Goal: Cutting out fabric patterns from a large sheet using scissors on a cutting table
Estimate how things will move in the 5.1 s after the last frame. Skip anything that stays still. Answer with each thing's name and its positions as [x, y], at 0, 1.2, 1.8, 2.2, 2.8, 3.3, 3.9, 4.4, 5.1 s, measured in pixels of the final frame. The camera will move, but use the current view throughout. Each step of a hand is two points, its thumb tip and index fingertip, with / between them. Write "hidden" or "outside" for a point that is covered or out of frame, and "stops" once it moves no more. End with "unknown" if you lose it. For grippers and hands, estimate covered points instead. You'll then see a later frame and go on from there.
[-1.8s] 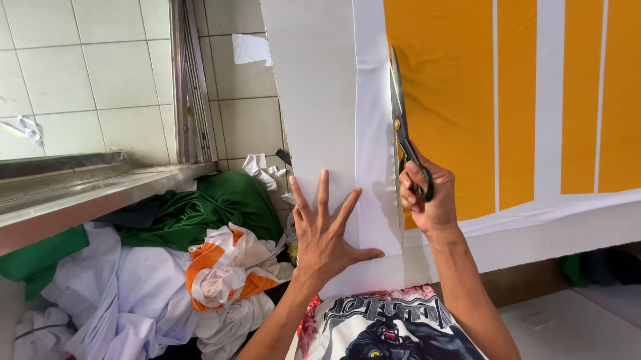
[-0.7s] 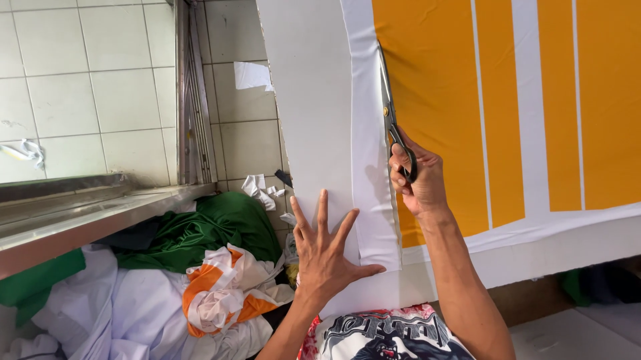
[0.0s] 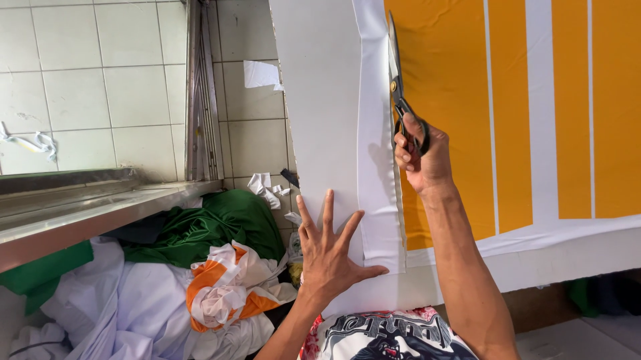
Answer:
black-handled tailor scissors: [397, 90] [392, 57] [390, 41] [391, 24] [390, 11] [385, 6] [372, 8] [598, 273] [589, 349]
white fabric offcut strip: [378, 135] [378, 135] [378, 135] [378, 135] [378, 135] [378, 135] [359, 125] [208, 220] hidden
left hand: [386, 272]/[363, 214] [387, 270]/[359, 221] [386, 270]/[358, 222] [386, 270]/[358, 222] [385, 271]/[357, 222] [385, 271]/[358, 221] [368, 246]/[353, 227] [165, 226]/[157, 235] [481, 253]/[494, 238]
right hand: [406, 116]/[412, 135] [401, 83]/[403, 91] [400, 67]/[398, 72] [402, 45]/[409, 65] [399, 30]/[407, 49] [392, 25]/[407, 50] [380, 37]/[374, 15] [566, 313]/[561, 272] outside/[559, 349]

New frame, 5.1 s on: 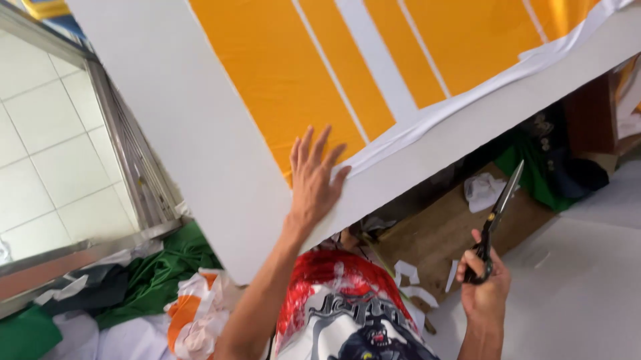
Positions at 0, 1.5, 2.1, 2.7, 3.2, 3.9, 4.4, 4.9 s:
black-handled tailor scissors: [492, 219] [546, 142] [590, 41] [582, 47] [514, 65] [425, 213] [403, 192] [401, 193]
left hand: [347, 167]/[344, 146] [285, 162]/[248, 141] outside outside [212, 161]/[178, 167] [288, 198]/[234, 157] [285, 194]/[237, 158] [285, 193]/[235, 158]
right hand: [467, 253]/[474, 233] [518, 173]/[526, 167] [552, 80]/[580, 65] [549, 82]/[591, 62] [493, 103]/[513, 80] [451, 244]/[437, 224] [426, 226]/[408, 209] [422, 226]/[413, 204]

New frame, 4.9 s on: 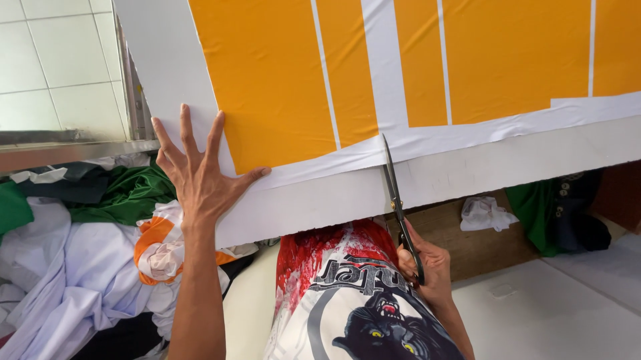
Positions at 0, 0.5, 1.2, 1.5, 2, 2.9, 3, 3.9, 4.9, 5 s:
black-handled tailor scissors: [397, 205] [398, 210] [395, 190] [391, 185] [390, 171] [390, 140] [388, 138] [387, 117] [378, 72] [377, 72]
right hand: [405, 248]/[404, 220] [405, 256]/[401, 222] [401, 233]/[401, 204] [394, 239]/[401, 204] [394, 221]/[399, 189] [396, 188]/[397, 160] [396, 184]/[398, 155] [395, 165]/[397, 137] [384, 121]/[388, 92] [380, 121]/[386, 95]

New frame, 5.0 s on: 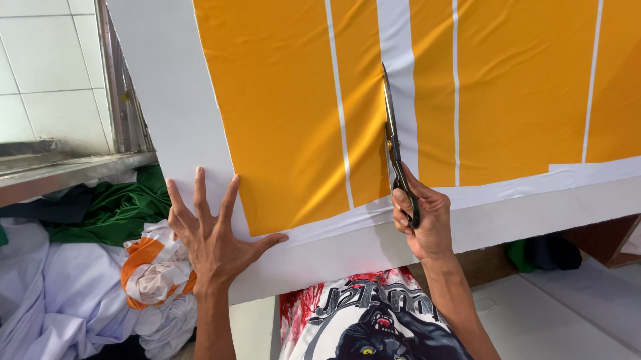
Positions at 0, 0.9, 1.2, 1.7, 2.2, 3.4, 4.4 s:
black-handled tailor scissors: [392, 145] [393, 111] [390, 105] [390, 87] [390, 73] [388, 28] [382, 1]
right hand: [395, 195]/[399, 166] [400, 156]/[395, 138] [390, 156]/[396, 124] [393, 132]/[396, 105] [396, 111]/[398, 126] [393, 65]/[396, 83] [376, 39]/[379, 19]

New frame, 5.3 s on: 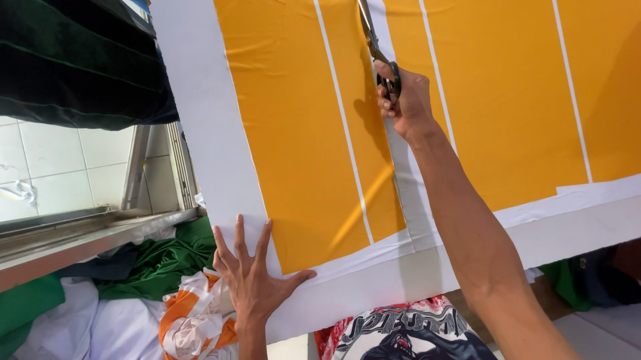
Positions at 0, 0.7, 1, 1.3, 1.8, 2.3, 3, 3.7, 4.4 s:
black-handled tailor scissors: [373, 45] [368, 24] [364, 21] [363, 10] [359, 5] outside [486, 238] [551, 289] [514, 311]
narrow orange fabric panel with white stripe: [311, 124] [311, 124] [311, 124] [311, 124] [311, 124] [311, 124] [268, 195] [273, 165] [264, 163]
left hand: [315, 273]/[270, 222] [315, 271]/[269, 221] [315, 271]/[269, 222] [315, 271]/[269, 221] [315, 271]/[269, 222] [315, 271]/[269, 221] [156, 283]/[147, 283] [341, 226]/[328, 214] [411, 252]/[404, 251]
right hand: [377, 65]/[391, 84] [373, 44]/[386, 60] [363, 42]/[376, 54] [368, 28]/[381, 46] [362, 24]/[373, 38] [353, 12]/[357, 13] [472, 280]/[474, 260] [554, 345]/[557, 310] outside/[531, 325]

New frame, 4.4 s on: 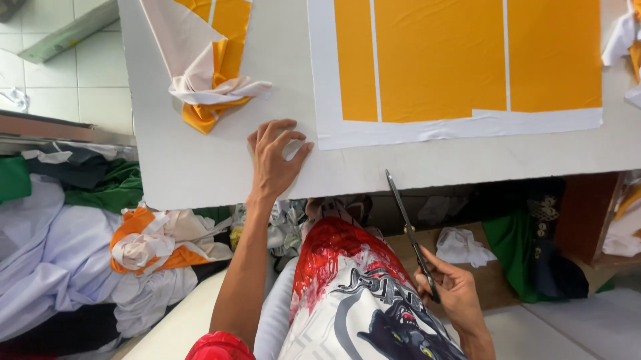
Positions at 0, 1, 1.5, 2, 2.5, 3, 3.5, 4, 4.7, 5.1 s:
black-handled tailor scissors: [410, 230] [362, 222] [351, 209] [353, 197] [350, 193] [353, 201] [347, 187] [344, 169] [346, 151] [345, 156]
left hand: [311, 145]/[303, 141] [326, 138]/[308, 81] [326, 140]/[312, 83] [326, 140]/[314, 83] [326, 142]/[312, 82] [326, 137]/[311, 83] [325, 145]/[311, 84] stops
right hand: [417, 280]/[423, 246] [361, 264]/[369, 240] [349, 252]/[360, 228] [345, 237]/[358, 212] [345, 230]/[353, 208] [351, 237]/[357, 218] [337, 226]/[354, 204] [337, 209]/[350, 186] [344, 194]/[353, 168] [346, 194]/[352, 173]

